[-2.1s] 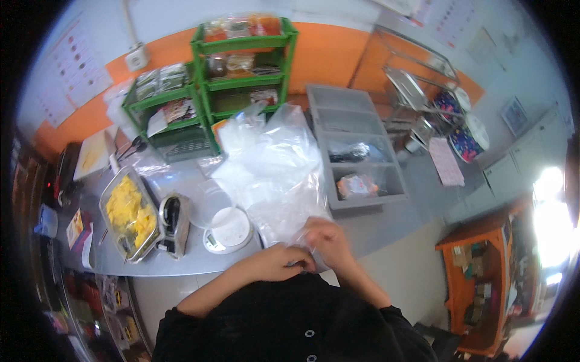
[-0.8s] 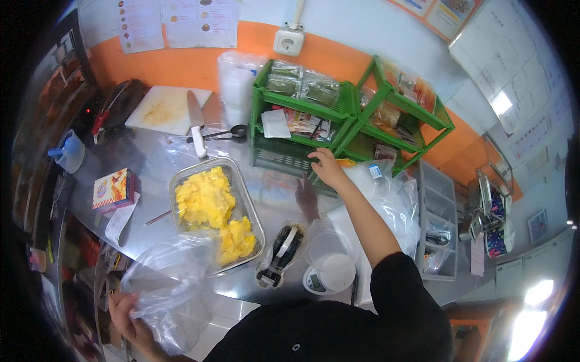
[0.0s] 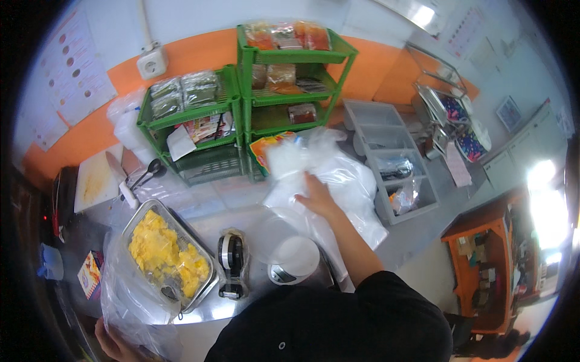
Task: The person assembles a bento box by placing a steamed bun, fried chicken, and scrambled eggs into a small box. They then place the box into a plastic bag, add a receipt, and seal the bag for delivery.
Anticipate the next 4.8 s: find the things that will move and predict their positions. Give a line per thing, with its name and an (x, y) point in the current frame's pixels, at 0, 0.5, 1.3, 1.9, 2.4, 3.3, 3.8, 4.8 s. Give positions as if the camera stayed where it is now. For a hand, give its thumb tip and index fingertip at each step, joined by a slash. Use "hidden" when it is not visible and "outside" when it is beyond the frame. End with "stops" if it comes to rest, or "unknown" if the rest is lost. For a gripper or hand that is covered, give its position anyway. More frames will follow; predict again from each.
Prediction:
clear plastic carrier bag: (131, 294) (135, 348) (277, 311) (283, 116) (195, 159) hidden hidden hidden
pack of white plastic bags: (331, 195) (323, 203) stops
left hand: (104, 323)/(98, 314) outside (333, 348)/(331, 341) outside outside outside outside outside
right hand: (299, 196)/(307, 172) (352, 155)/(361, 139) (332, 314)/(319, 311) (388, 150)/(376, 138) (179, 254)/(163, 249) outside (154, 359)/(157, 356) (156, 355)/(155, 354)

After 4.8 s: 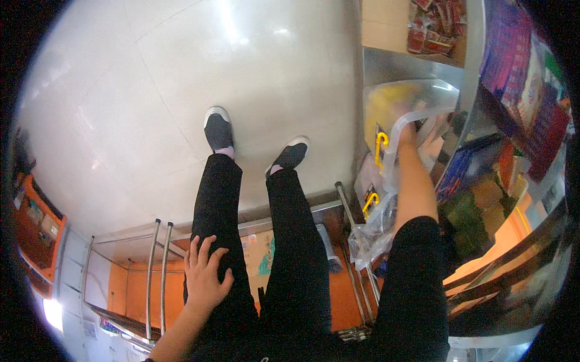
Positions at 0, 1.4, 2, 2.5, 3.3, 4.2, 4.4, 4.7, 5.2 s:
yellow plastic glove packet: (391, 104) outside outside outside outside outside stops
left hand: (226, 272)/(223, 252) outside outside outside outside outside outside outside outside
right hand: (392, 106)/(394, 101) outside outside outside outside outside outside outside outside

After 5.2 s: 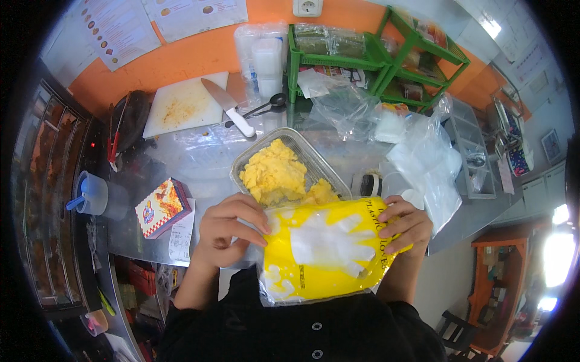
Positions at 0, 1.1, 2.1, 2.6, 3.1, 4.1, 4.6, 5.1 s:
yellow plastic glove packet: (324, 250) (332, 270) (336, 225) (334, 226) (314, 253) (367, 255) (417, 278) (429, 254)
left hand: (258, 235)/(269, 225) (297, 220)/(301, 224) (300, 228)/(305, 197) (283, 221)/(290, 197) (296, 247)/(292, 223) (333, 242)/(340, 226) (392, 237)/(397, 233) (396, 226)/(396, 224)
right hand: (390, 243)/(386, 248) (398, 257)/(396, 272) (381, 238)/(385, 241) (387, 221)/(397, 205) (339, 254)/(333, 239) (396, 266)/(396, 258) (434, 293)/(437, 285) (447, 262)/(448, 255)

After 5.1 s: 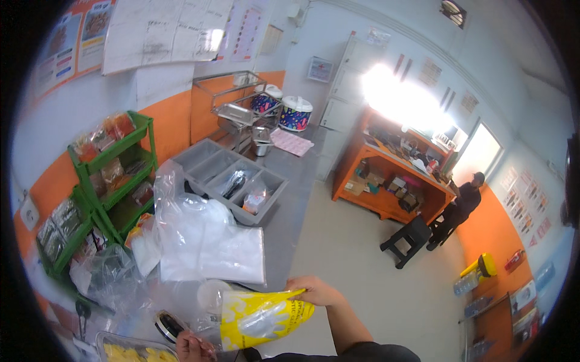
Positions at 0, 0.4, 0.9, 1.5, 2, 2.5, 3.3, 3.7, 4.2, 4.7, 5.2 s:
yellow plastic glove packet: (263, 319) (204, 336) hidden hidden hidden outside outside outside outside outside (107, 343)
stack of clear disposable gloves: hidden hidden hidden hidden hidden hidden (180, 308) outside (107, 353) (82, 269) (83, 265)
left hand: (207, 339)/(211, 332) (156, 354)/(153, 345) unknown
right hand: (289, 300)/(281, 296) (237, 325)/(226, 317) unknown

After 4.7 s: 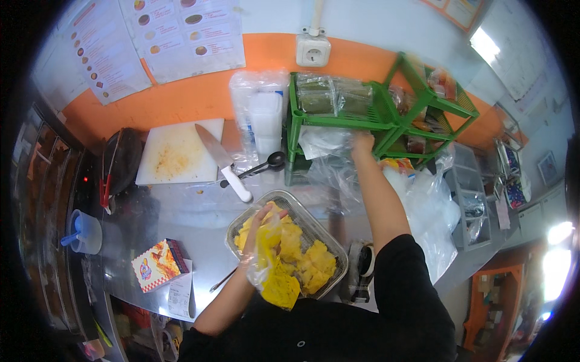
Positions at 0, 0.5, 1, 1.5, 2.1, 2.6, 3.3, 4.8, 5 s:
clear plastic carrier bag: (333, 179) (333, 179) (351, 186) (360, 258) (310, 318) (130, 345) (91, 329) (102, 308) (107, 314)
yellow plastic glove packet: (274, 264) (283, 211) (302, 191) (277, 208) stops
printed fried chicken box: (159, 265) (159, 265) (159, 265) (159, 265) (159, 265) (159, 265) (164, 248) (113, 281) (120, 292)
left hand: (266, 220)/(268, 205) (268, 222)/(254, 196) (297, 221)/(288, 191) (324, 290)/(341, 277) outside unknown
right hand: (356, 129)/(354, 127) (415, 162)/(410, 155) (360, 204)/(363, 199) (346, 275)/(346, 268) (293, 256)/(293, 230) (218, 333)/(208, 328) (182, 263)/(157, 238) (131, 299)/(119, 255) (152, 307)/(120, 270)

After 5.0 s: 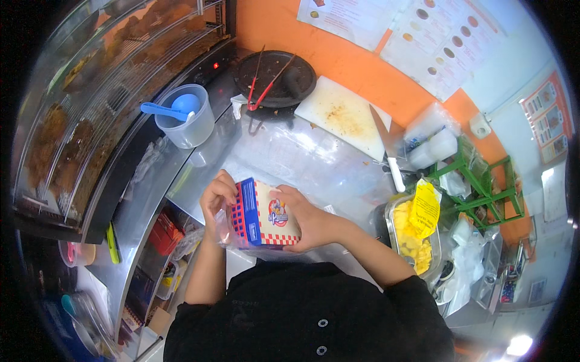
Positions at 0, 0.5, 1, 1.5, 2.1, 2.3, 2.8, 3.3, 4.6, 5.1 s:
clear plastic carrier bag: (237, 240) (261, 239) (262, 241) (275, 231) (295, 228) (298, 225) (291, 227) (289, 230) (304, 246) (287, 242)
printed fried chicken box: (265, 214) (272, 239) (280, 245) (288, 250) (294, 221) (295, 217) (291, 232) (295, 236) (301, 257) (277, 238)
left hand: (233, 212)/(231, 201) (271, 253)/(269, 212) (262, 256)/(274, 222) (259, 214)/(271, 210) (281, 244)/(263, 239) (280, 236)/(274, 238) (270, 201)/(269, 189) (279, 212)/(279, 197) (213, 238)/(214, 227) (254, 284)/(249, 272)
right hand: (288, 246)/(277, 187) (288, 261)/(266, 210) (297, 261)/(270, 231) (310, 266)/(277, 240) (305, 238)/(285, 201) (304, 235)/(288, 199) (293, 251)/(276, 223) (291, 253)/(286, 232) (392, 240)/(387, 228) (304, 229)/(311, 219)

